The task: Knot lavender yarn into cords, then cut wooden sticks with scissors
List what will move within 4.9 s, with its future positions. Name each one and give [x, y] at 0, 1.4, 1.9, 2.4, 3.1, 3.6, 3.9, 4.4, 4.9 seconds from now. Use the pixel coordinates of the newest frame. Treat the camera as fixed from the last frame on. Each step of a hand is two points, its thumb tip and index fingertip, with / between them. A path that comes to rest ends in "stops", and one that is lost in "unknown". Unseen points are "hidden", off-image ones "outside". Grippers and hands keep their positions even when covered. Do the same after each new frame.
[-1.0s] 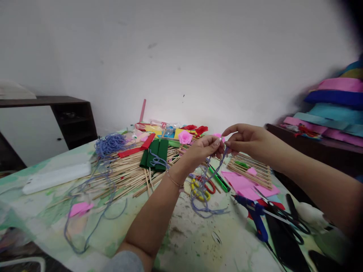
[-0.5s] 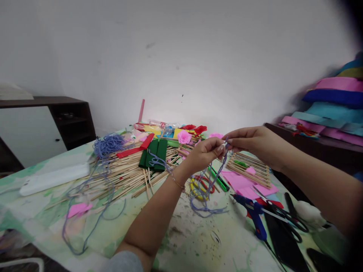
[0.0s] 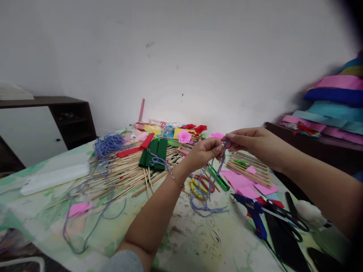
lavender yarn cord: [209, 178] [255, 121] hidden hidden [200, 179] [207, 179] [212, 182] [213, 189] [210, 180]
left hand: [228, 148]/[221, 154] [198, 148]/[195, 154] [154, 149]/[154, 151] [211, 128]/[213, 121] [216, 140]/[215, 152] [224, 145]/[221, 157] [227, 147]/[223, 159] [229, 152]/[222, 165] [230, 154]/[225, 164]

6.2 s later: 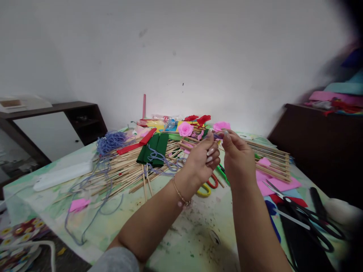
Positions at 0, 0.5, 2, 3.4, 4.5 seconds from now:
lavender yarn cord: [215, 139] [197, 176] [202, 164] [202, 169] [204, 168]
left hand: [213, 126]/[215, 144] [220, 139]/[219, 151] [216, 134]/[206, 151] [212, 132]/[204, 148] [212, 130]/[202, 148]
right hand: [226, 135]/[222, 135] [220, 134]/[218, 144] [211, 137]/[209, 143] [208, 144]/[202, 139] [207, 143]/[207, 138]

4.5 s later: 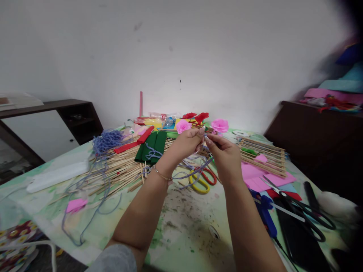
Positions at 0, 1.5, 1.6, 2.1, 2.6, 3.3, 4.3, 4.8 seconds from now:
lavender yarn cord: [203, 165] [206, 163] [206, 164] [207, 162] [194, 155] [196, 163] [191, 185] [190, 185]
left hand: [210, 127]/[201, 145] [215, 140]/[210, 131] [214, 140]/[211, 133] [209, 138]/[212, 133] [193, 135]/[195, 131] [217, 144]/[222, 145] [222, 146]/[218, 151] [222, 143]/[219, 147]
right hand: [205, 140]/[205, 135] [212, 139]/[213, 135] [212, 139]/[212, 135] [213, 140]/[217, 132] [225, 136]/[227, 132] [241, 137]/[246, 133] [227, 140]/[226, 134] [230, 136]/[230, 130]

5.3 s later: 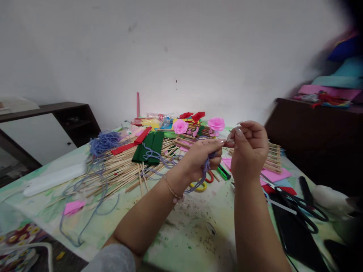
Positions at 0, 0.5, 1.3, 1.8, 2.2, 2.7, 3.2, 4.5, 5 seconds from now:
lavender yarn cord: [205, 168] [204, 164] [201, 166] [202, 170] [202, 170] [200, 162] [200, 161] [201, 166] [200, 167]
left hand: [225, 140]/[234, 148] [224, 142]/[230, 142] [224, 145]/[232, 148] [229, 145]/[225, 150] [225, 140]/[226, 146] [218, 140]/[220, 142] [216, 139]/[218, 142] [218, 143]/[222, 146] [215, 143]/[218, 146]
right hand: [237, 131]/[244, 126] [236, 134]/[246, 129] [238, 139]/[241, 134] [233, 141]/[232, 133] [233, 139]/[233, 131] [231, 140]/[229, 133] [234, 138]/[233, 133] [234, 142]/[230, 138] [230, 144]/[220, 139]

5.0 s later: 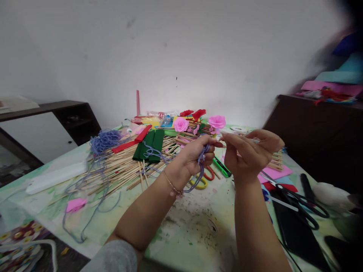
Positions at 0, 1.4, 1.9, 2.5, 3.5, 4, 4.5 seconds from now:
lavender yarn cord: [201, 165] [192, 178] [189, 184] [190, 182] [193, 157] [196, 155] [196, 155]
left hand: [216, 141]/[219, 144] [225, 134]/[219, 143] [220, 143]/[216, 152] [218, 144]/[213, 151] [191, 117]/[205, 131] [200, 120]/[208, 133] [191, 116]/[205, 135]
right hand: [232, 142]/[221, 136] [233, 133]/[234, 128] [224, 136]/[219, 131] [222, 138]/[215, 133] [205, 155]/[202, 138] [207, 146]/[206, 150] [209, 148]/[209, 152]

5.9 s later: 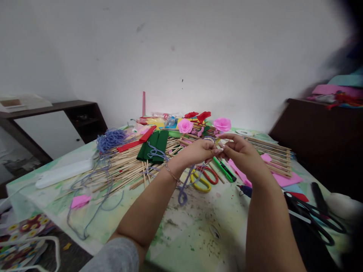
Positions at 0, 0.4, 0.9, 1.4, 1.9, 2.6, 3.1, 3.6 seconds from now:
lavender yarn cord: [190, 174] [201, 166] [204, 168] [211, 171] [206, 159] [202, 165] [204, 170] [206, 170]
left hand: [228, 151]/[218, 158] [220, 143]/[219, 150] [223, 143]/[222, 151] [222, 137]/[224, 150] [213, 130]/[214, 137] [210, 133]/[207, 140] [214, 141]/[205, 151] [207, 138]/[203, 147]
right hand: [219, 145]/[218, 138] [237, 135]/[228, 138] [226, 142]/[221, 140] [224, 135]/[223, 135] [225, 133]/[220, 132] [220, 131]/[217, 134] [208, 137]/[208, 142] [209, 136]/[207, 144]

